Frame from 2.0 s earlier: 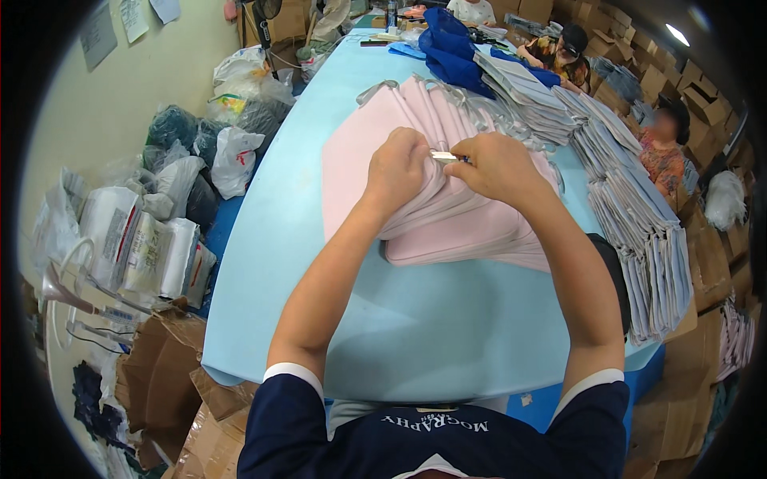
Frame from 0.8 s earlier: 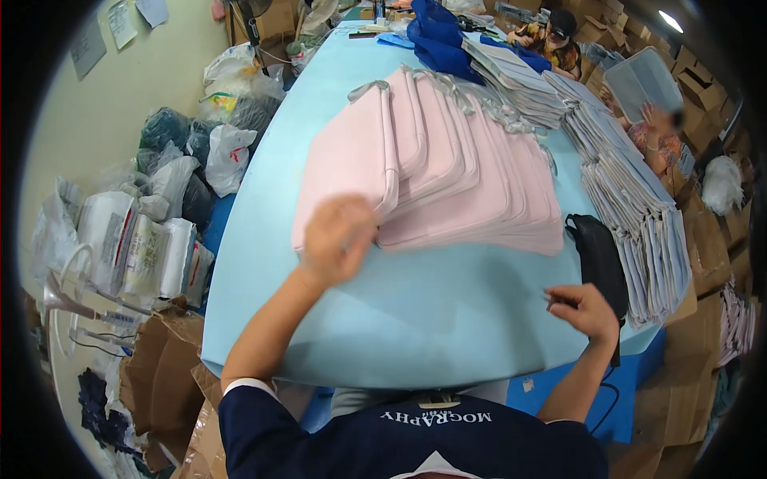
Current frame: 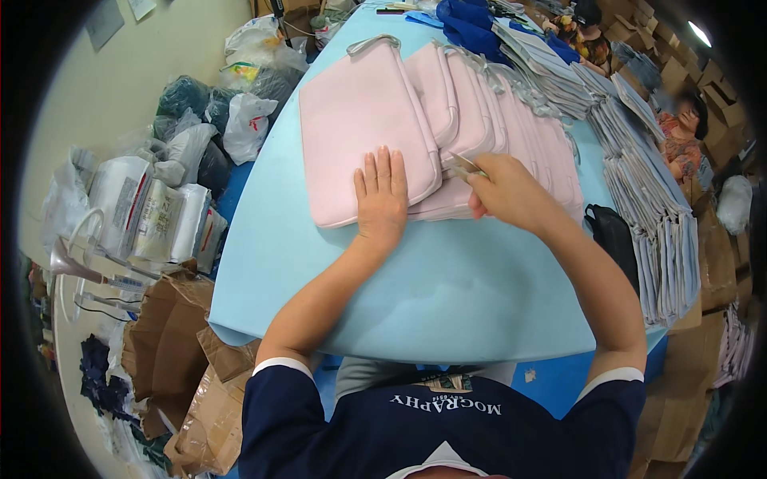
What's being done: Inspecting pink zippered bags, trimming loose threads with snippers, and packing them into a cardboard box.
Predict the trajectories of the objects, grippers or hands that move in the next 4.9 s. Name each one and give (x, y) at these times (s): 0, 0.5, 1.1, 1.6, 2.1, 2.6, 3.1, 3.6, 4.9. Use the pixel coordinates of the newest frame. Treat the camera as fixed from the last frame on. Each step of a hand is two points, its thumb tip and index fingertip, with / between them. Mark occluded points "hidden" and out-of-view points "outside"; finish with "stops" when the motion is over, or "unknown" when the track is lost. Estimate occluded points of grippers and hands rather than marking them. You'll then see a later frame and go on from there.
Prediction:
thread snippers: (475, 170) (470, 180) (501, 279) (526, 305) stops
stack of pink zippered bags: (366, 134) (361, 134) (375, 133) (411, 106) (400, 114) (352, 81) (313, 88) (255, 126) (326, 207)
stack of pink zippered bags: (477, 126) (477, 126) (477, 126) (477, 126) (503, 157) (424, 107) (383, 106) (365, 146) (386, 289)
stack of pink zippered bags: (549, 162) (549, 162) (549, 162) (549, 162) (564, 182) (486, 121) (449, 115) (485, 141) (442, 349)
left hand: (396, 185)/(396, 151) (404, 185)/(401, 153) (395, 188)/(395, 150) (406, 125)/(404, 92) (354, 87)/(353, 100) (316, 85)/(330, 86) (304, 93)/(318, 87) (254, 145)/(268, 129) (339, 222)/(283, 161)
right hand: (480, 175)/(481, 184) (455, 163)/(459, 176) (494, 279)/(495, 283) (551, 263)/(552, 260) (589, 175)/(568, 187) (529, 78)/(512, 96) (480, 99)/(459, 100) (471, 144)/(457, 132) (513, 249)/(526, 176)

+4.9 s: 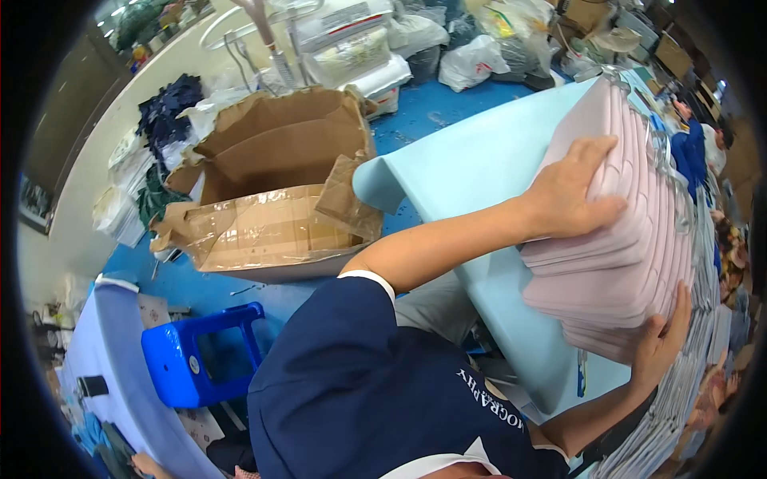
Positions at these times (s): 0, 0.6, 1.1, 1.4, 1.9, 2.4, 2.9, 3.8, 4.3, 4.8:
stack of pink zippered bags: (590, 186) (593, 185) (574, 170) (567, 101) (543, 109) (516, 125) (265, 108) (293, 190) (337, 204) (353, 225)
stack of pink zippered bags: (605, 266) (616, 271) (611, 245) (618, 189) (609, 182) (598, 240) (585, 222) (576, 197) (578, 196) (582, 204)
stack of pink zippered bags: (617, 326) (632, 323) (595, 311) stops
left hand: (612, 205)/(605, 138) (643, 217)/(622, 171) (647, 217)/(610, 149) (606, 131)/(575, 80) (589, 121)/(569, 81) (545, 84)/(532, 46) (220, 131)/(218, 128) (256, 203)/(264, 205) (318, 186)/(316, 192) (339, 231)/(326, 232)
right hand: (657, 309)/(681, 281) (636, 325)/(647, 319) (623, 261)/(649, 252) (574, 172)/(616, 166) (553, 172)/(603, 154) (598, 242)/(639, 224) (635, 276)/(653, 253) (617, 262)/(625, 260) (622, 274)/(631, 269) (618, 271)/(628, 268)

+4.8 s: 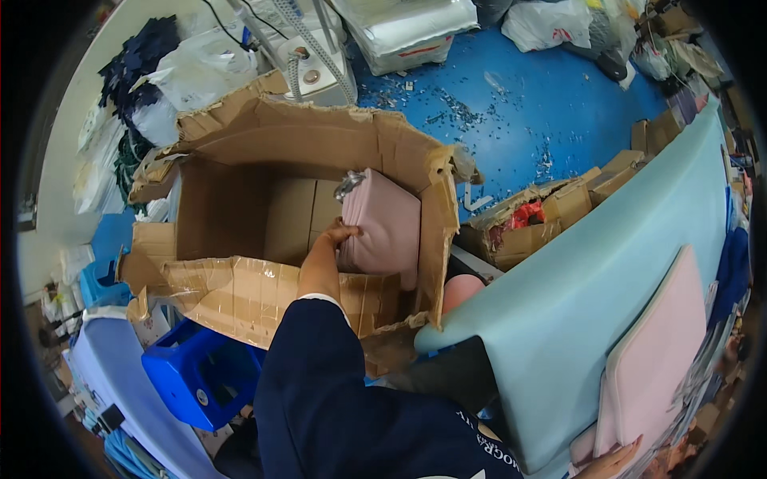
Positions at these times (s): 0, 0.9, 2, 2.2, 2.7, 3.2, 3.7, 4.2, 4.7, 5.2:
stack of pink zippered bags: (381, 225) (377, 236) (363, 242) stops
stack of pink zippered bags: (653, 353) (652, 354) (644, 348) (650, 351) (649, 350) (643, 423) (640, 430) (663, 456) (651, 371) (640, 383)
left hand: (362, 231)/(344, 219) (351, 288)/(355, 285) (385, 422)/(389, 400) (383, 407)/(391, 393) (653, 299)/(632, 280) (640, 389)/(638, 353) (645, 413)/(650, 376) (640, 460)/(661, 420) (556, 441)/(601, 380) (527, 447)/(564, 404)
right hand: (633, 443)/(643, 434) (634, 448)/(642, 437) (647, 410)/(653, 402) (649, 409)/(655, 403) (632, 411)/(646, 407) (614, 478)/(629, 475) (614, 474)/(625, 462) outside (586, 448)/(633, 409) (566, 452)/(604, 423)

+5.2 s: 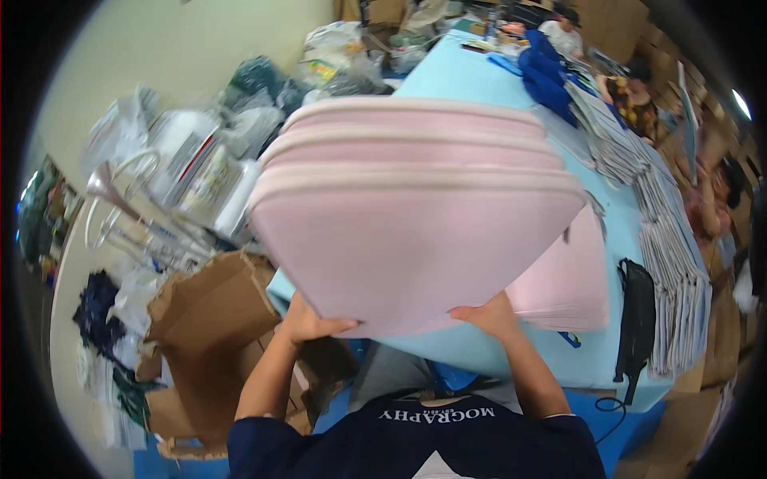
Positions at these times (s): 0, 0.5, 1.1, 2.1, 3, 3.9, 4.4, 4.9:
stack of pink zippered bags: (413, 222) (191, 310) (241, 374) (255, 361) stops
stack of pink zippered bags: (566, 275) (566, 275) (566, 275) (566, 275) (544, 252) (553, 220) (516, 224) (407, 237)
left hand: (357, 326)/(350, 283) (196, 373)/(173, 352) (242, 383)/(225, 386) (315, 354)/(305, 351) (476, 207)/(461, 200) (498, 127)/(487, 153) (542, 176)/(483, 125) (337, 164)/(314, 155)
right hand: (450, 315)/(464, 269) (440, 287)/(451, 231) (458, 277)/(459, 251) (529, 265)/(530, 250) (609, 261)/(598, 278) (586, 176)/(546, 162) (513, 215)/(518, 181) (517, 262)/(506, 244)

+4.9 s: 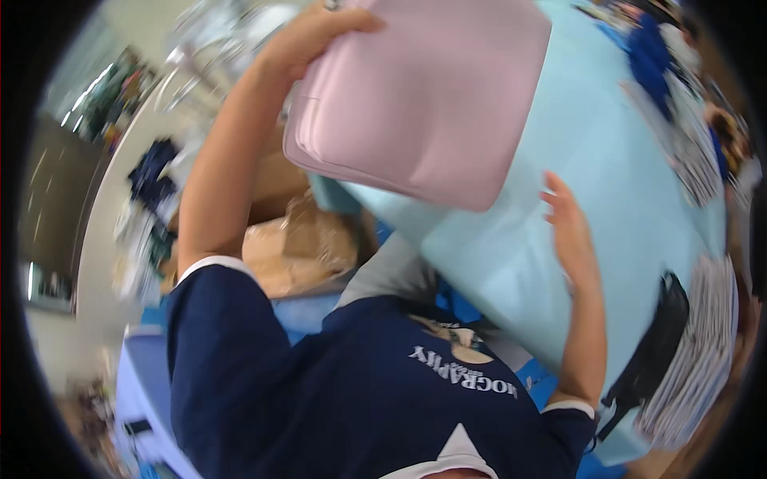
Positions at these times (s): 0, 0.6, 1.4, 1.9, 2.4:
stack of pink zippered bags: (419, 96) (224, 207) (285, 312) (296, 297) (295, 294)
left hand: (371, 26)/(365, 27) (195, 199)/(183, 212) (255, 301)/(258, 311) (275, 292)/(255, 307) (283, 290)/(264, 310)
right hand: (554, 194)/(551, 175) (540, 146)/(536, 141) (521, 155)/(523, 145) (526, 179)/(532, 165) (564, 182)/(574, 171)

